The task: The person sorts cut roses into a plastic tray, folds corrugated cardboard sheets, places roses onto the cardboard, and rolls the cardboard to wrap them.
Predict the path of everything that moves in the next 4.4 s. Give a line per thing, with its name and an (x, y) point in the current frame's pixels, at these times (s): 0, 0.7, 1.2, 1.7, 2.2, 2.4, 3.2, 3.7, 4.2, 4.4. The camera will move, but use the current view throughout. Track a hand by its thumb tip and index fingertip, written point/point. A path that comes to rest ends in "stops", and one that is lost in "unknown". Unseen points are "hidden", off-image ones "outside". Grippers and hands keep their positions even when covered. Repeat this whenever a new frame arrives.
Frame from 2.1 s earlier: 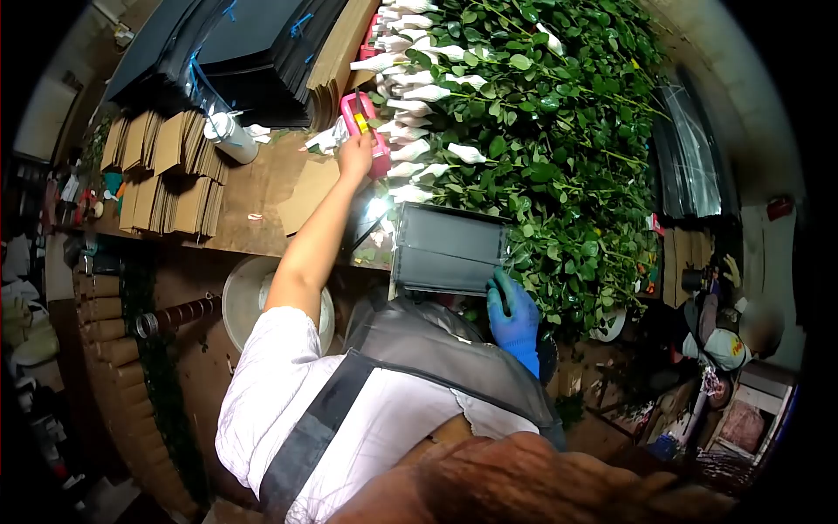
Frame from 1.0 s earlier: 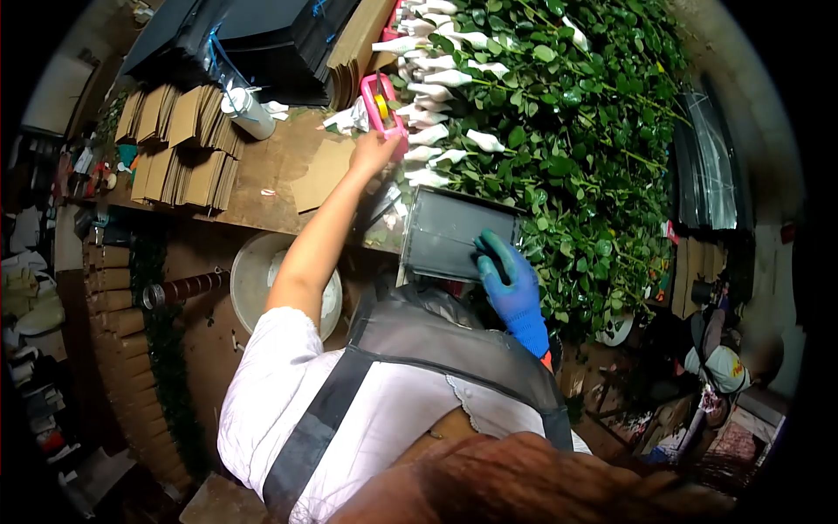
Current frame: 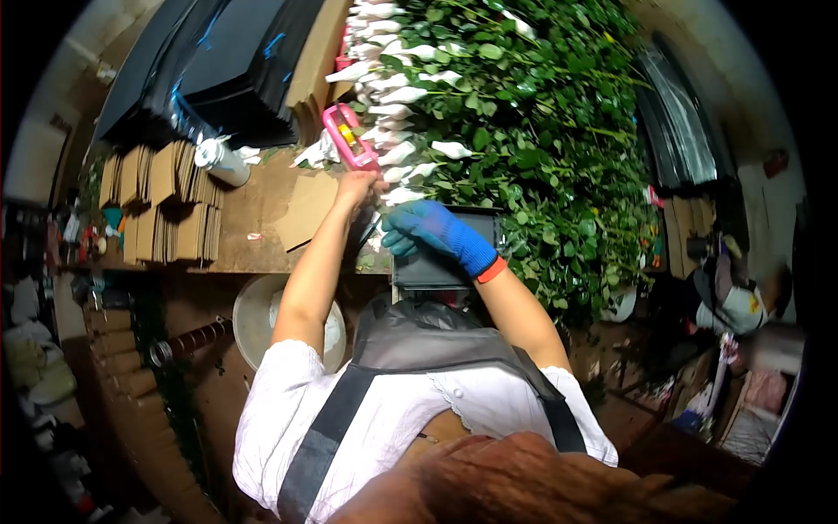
rose bouquet in dark gray wrapper: (465, 252) (457, 253) (444, 248) (449, 226) (477, 234) (510, 251) (568, 445) (530, 473) (505, 446) (496, 440)
left hand: (375, 173)/(382, 178) (508, 197)/(522, 182) (406, 236)/(421, 215) (342, 252)/(341, 245) (415, 215)/(451, 221) (439, 242)/(494, 249) (617, 519)/(627, 504) (604, 517)/outside (606, 488)/(585, 499) (601, 472)/(581, 485)
right hand: (395, 218)/(389, 230) (507, 308)/(497, 305) (481, 322)/(484, 322) (384, 288)/(392, 269) (533, 319)/(559, 300) (559, 361)/(560, 340) outside/(589, 522) outside (549, 514)/(554, 497) (540, 505)/(544, 489)

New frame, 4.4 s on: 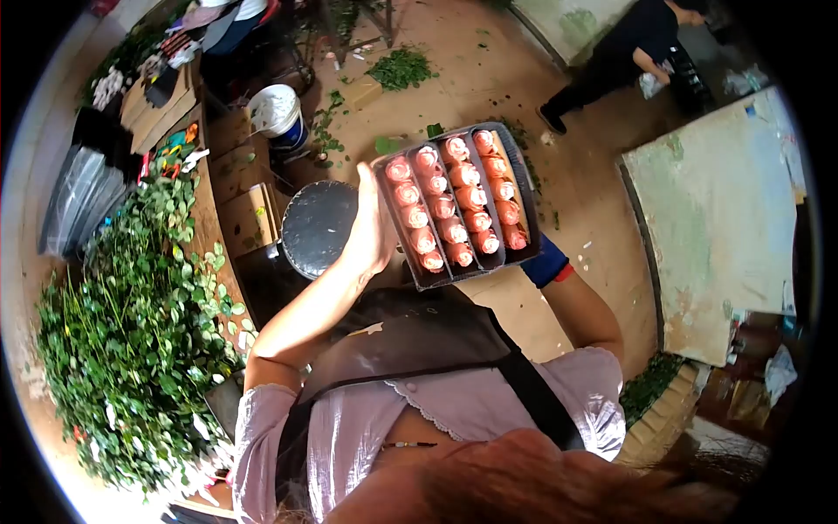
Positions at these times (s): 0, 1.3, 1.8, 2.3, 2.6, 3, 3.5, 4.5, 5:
rose bouquet in dark gray wrapper: (456, 204) (487, 228) (487, 228) (487, 228) hidden hidden hidden hidden hidden
brown corrugated cardboard sheet: hidden hidden hidden hidden hidden (151, 449) (140, 310) hidden (108, 248)
left hand: (354, 164)/(415, 155) (425, 203)/(425, 212) unknown
right hand: (486, 186)/(459, 188) (462, 247)/(465, 250) (481, 253)/(486, 254) (429, 268)/(430, 266) (421, 279)/(423, 277) (368, 272)/(372, 266) (248, 224)/(257, 207) (259, 129)/(265, 130) (141, 94)/(103, 120)

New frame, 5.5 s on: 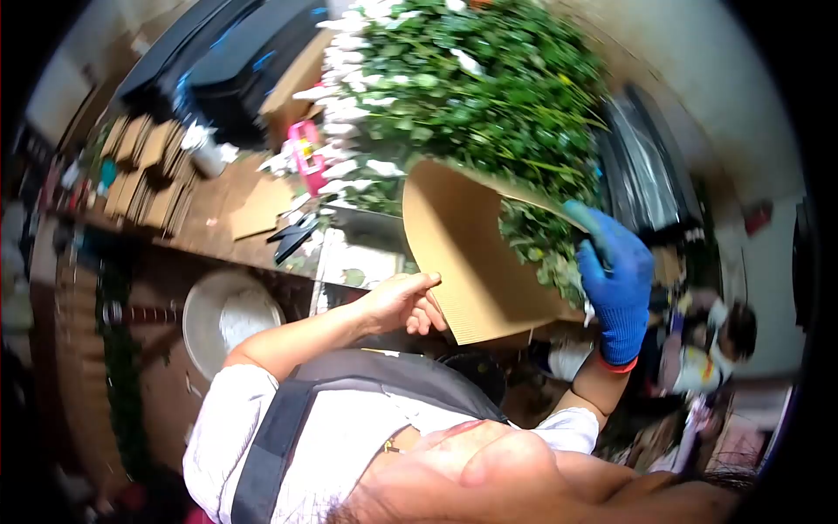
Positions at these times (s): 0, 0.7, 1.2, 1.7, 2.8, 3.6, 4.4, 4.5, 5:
brown corrugated cardboard sheet: (465, 249) (298, 228) (297, 232) (235, 219) (275, 222) (350, 211) (362, 227) (362, 231) (355, 216)
long-stemmed rose: hidden hidden hidden hidden hidden hidden (407, 211) (410, 262) (414, 274)
left hand: (433, 274)/(436, 307) (355, 280)/(358, 256) (353, 278)/(360, 239) (356, 278)/(363, 242) (331, 268)/(336, 248) (340, 278)/(353, 255) (343, 277)/(351, 247) (339, 280)/(342, 240) (340, 279)/(344, 269)
right hand: (590, 241)/(579, 207) (382, 214)/(375, 199) (372, 227)/(374, 202) (285, 281)/(277, 264) (356, 258)/(363, 265) (365, 295)/(358, 283) (489, 226)/(484, 197) (470, 265)/(471, 248) (488, 199)/(495, 185)

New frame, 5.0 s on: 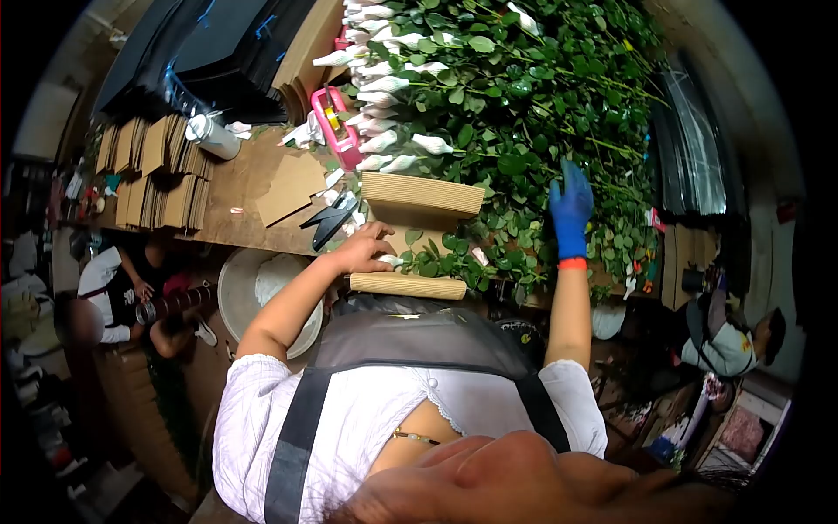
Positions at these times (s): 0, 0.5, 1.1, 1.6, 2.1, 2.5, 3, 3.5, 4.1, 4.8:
long-stemmed rose: (530, 165) (493, 207) hidden hidden hidden hidden hidden hidden hidden hidden
long-stemmed rose: hidden hidden (517, 63) (492, 173) (482, 239) hidden hidden hidden hidden hidden
long-stemmed rose: hidden hidden hidden hidden hidden (506, 114) (480, 78) (478, 243) hidden hidden
long-stemmed rose: hidden hidden hidden hidden hidden hidden hidden hidden (578, 83) (538, 81)
left hand: (390, 270)/(393, 256) (392, 270)/(398, 242) (394, 257)/(398, 242) (393, 250)/(396, 243) (395, 250)/(393, 213) (397, 251)/(401, 228) (396, 237)/(398, 228) (386, 239)/(378, 225) (396, 240)/(398, 215) (396, 239)/(392, 220)
right hand: (548, 182)/(556, 166) (556, 223)/(555, 213) (539, 84)/(543, 57) (540, 186)/(520, 161) (479, 247)/(474, 237) (522, 129)/(527, 124) (560, 99)/(556, 78) (554, 254)/(553, 244) (575, 115)/(585, 97) (546, 135)/(539, 116)

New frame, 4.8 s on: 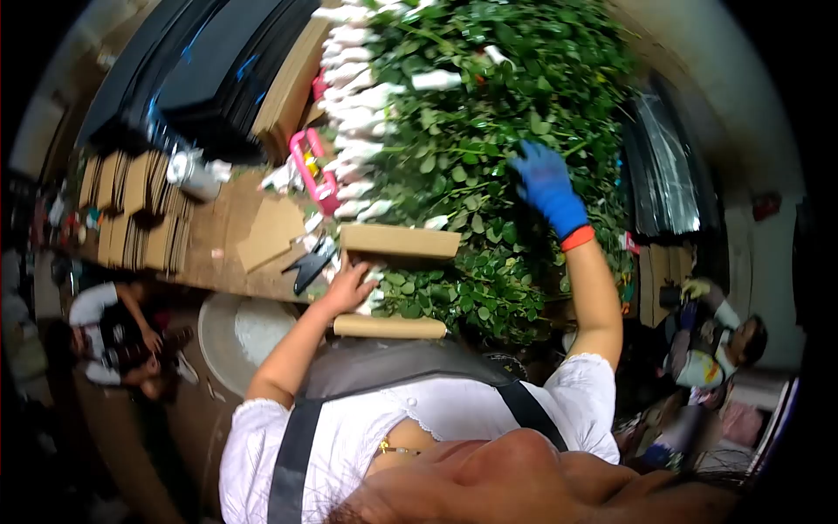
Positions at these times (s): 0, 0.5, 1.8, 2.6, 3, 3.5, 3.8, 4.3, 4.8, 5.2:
long-stemmed rose: (513, 124) (505, 137) (533, 154) (452, 286) (453, 266) (450, 267) (455, 268) (455, 269) (452, 273) hidden
white mesh bud sleeves: hidden hidden hidden hidden hidden (360, 269) (342, 259) (316, 249) (315, 273) (352, 286)
left hand: (375, 284)/(371, 265) (376, 273)/(372, 262) (376, 272)/(374, 262) (374, 278)/(371, 264) (371, 274)/(361, 263) (346, 260)/(346, 262) (353, 265)/(343, 271) (319, 252)/(317, 262) (323, 266)/(324, 269) (360, 291)/(354, 292)
right hand: (520, 177)/(513, 159) (506, 210)/(487, 191) (552, 166)/(535, 141) (430, 290)/(428, 262) (396, 270)/(406, 258) (396, 271)/(405, 258) (393, 271)/(401, 256) (390, 277)/(402, 261) (390, 287)/(402, 260) (395, 289)/(401, 263)

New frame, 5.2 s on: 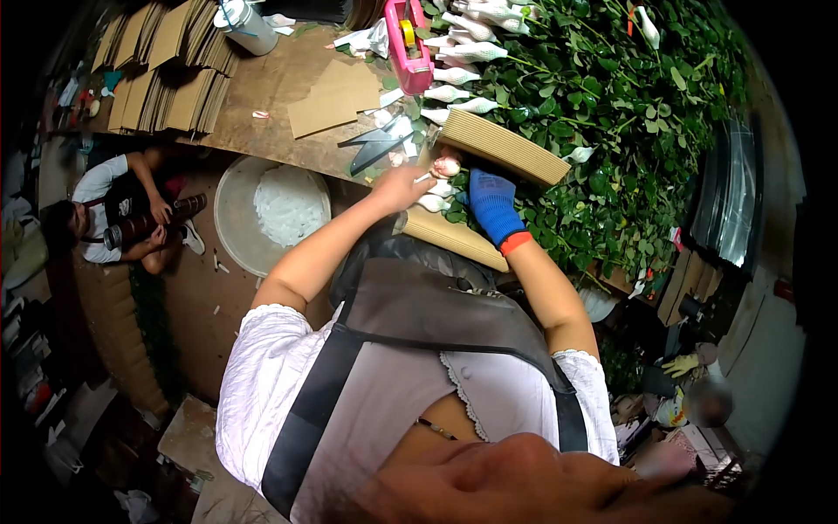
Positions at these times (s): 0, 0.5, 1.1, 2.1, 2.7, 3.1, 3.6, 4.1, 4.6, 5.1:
white mesh bud sleeves: (423, 178) (407, 187) (317, 199) hidden hidden hidden hidden hidden hidden hidden
left hand: (433, 186)/(422, 185) (423, 205)/(408, 195) (321, 203)/(309, 203) (437, 198)/(433, 159) (440, 197)/(436, 160) (443, 186)/(440, 169) (442, 186)/(438, 167) (441, 183)/(436, 149) (449, 174)/(438, 154) (449, 174)/(439, 153)
right hand: (464, 194)/(478, 167) (449, 218)/(458, 206) (452, 211)/(457, 212) (446, 200)/(452, 190) (455, 186)/(460, 183) (462, 189)/(470, 178) (463, 170)/(468, 163) (458, 176)/(464, 171) (527, 207)/(534, 196) (544, 206)/(552, 191)

